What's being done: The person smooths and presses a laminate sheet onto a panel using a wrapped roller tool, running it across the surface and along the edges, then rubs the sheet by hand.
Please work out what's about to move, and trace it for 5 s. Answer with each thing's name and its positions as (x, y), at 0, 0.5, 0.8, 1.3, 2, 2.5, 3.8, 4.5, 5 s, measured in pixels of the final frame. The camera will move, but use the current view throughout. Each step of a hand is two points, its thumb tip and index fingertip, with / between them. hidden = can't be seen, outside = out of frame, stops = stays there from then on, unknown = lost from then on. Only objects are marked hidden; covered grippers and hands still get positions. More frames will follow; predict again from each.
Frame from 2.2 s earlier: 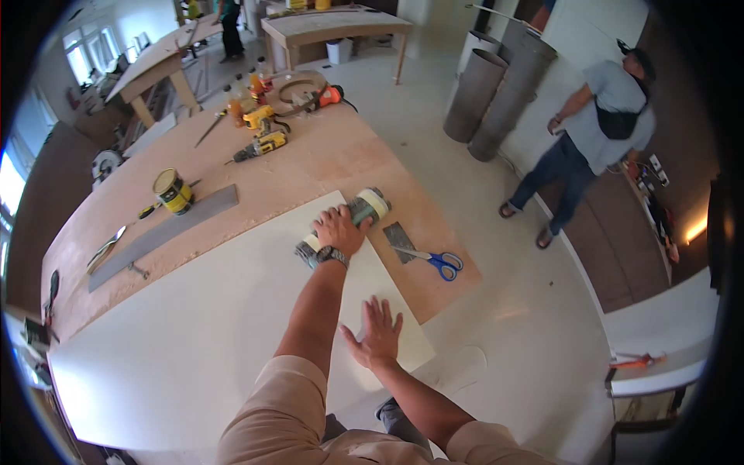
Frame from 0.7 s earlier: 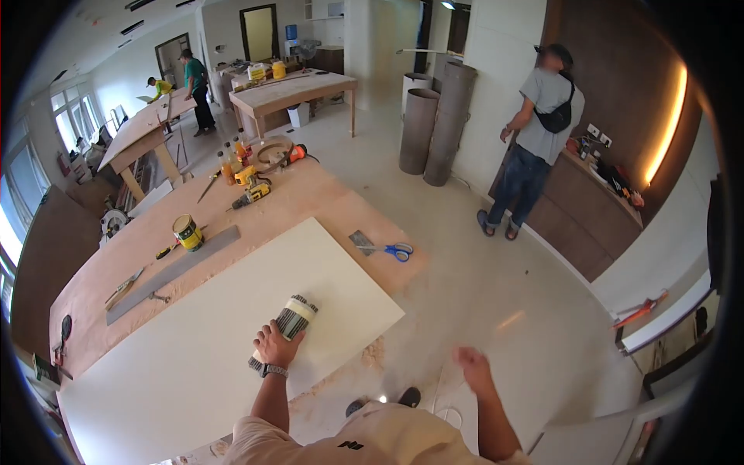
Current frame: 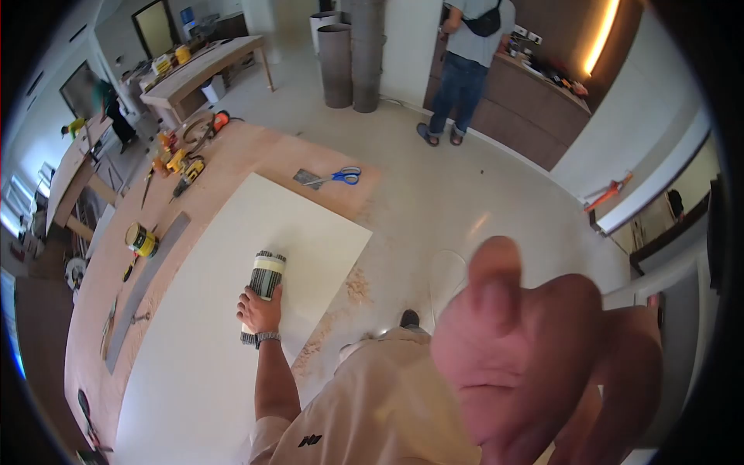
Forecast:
right hand: outside (496, 454)/outside (405, 431)/(407, 444) (426, 331)/(428, 326) (409, 322)/(409, 321) (425, 337)/(426, 332) (371, 290)/(378, 287) (346, 259)/(348, 259) (361, 234)/(364, 231)

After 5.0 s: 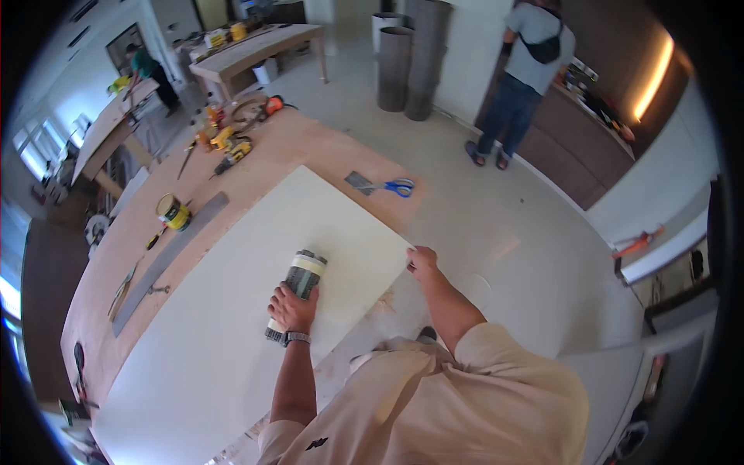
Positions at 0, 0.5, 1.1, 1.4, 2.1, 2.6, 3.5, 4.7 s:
striped cloth-wrapped roller with tape bands: (295, 295) (296, 296) (297, 296) (294, 295) (297, 298) (285, 332) (188, 394) (186, 385)
large cream laminate sheet: (224, 316) (210, 345) (207, 348) (209, 349) (196, 336) stops
left hand: (316, 289)/(284, 284) (314, 290)/(282, 286) (314, 289)/(281, 285) (315, 291)/(283, 286) (318, 292)/(282, 287) (302, 333)/(267, 335) (198, 393)/(172, 402) (195, 384)/(170, 392)
right hand: (405, 249)/(408, 246) (408, 245)/(408, 246) (409, 245)/(409, 250) (407, 246)/(408, 251) (361, 277)/(355, 252) (350, 271)/(344, 247) (346, 270)/(353, 248) (343, 267)/(351, 244)

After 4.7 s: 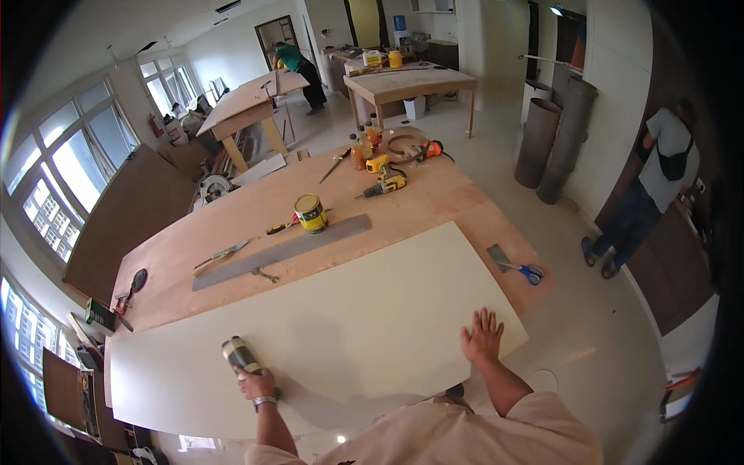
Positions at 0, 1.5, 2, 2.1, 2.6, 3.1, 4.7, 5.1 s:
striped cloth-wrapped roller with tape bands: (250, 369) (296, 348) (289, 351) stops
left hand: (263, 374)/(232, 367) (312, 382)/(285, 367) (342, 390)/(317, 381) (342, 391)/(317, 383) (356, 404)/(332, 398) (379, 412)/(353, 407) outside outside

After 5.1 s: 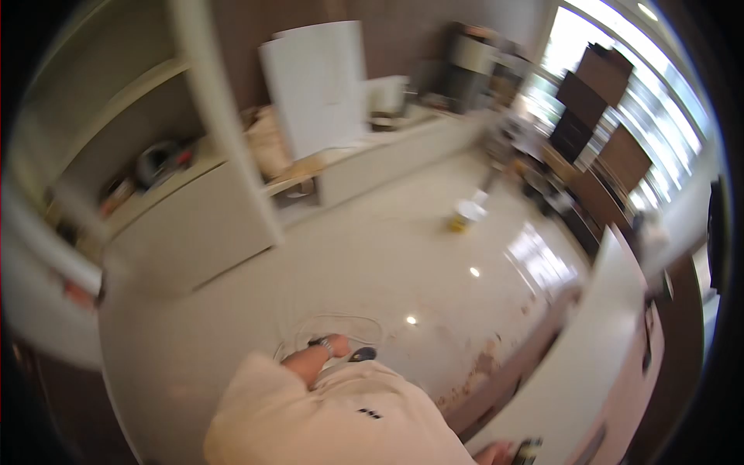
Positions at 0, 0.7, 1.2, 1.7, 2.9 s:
left hand: (348, 351)/(342, 347) (340, 359)/(336, 349) (364, 320)/(359, 313) (441, 287)/(435, 281) (543, 205)/(539, 204)
right hand: (511, 434)/(521, 450) (519, 420)/(535, 427) unknown

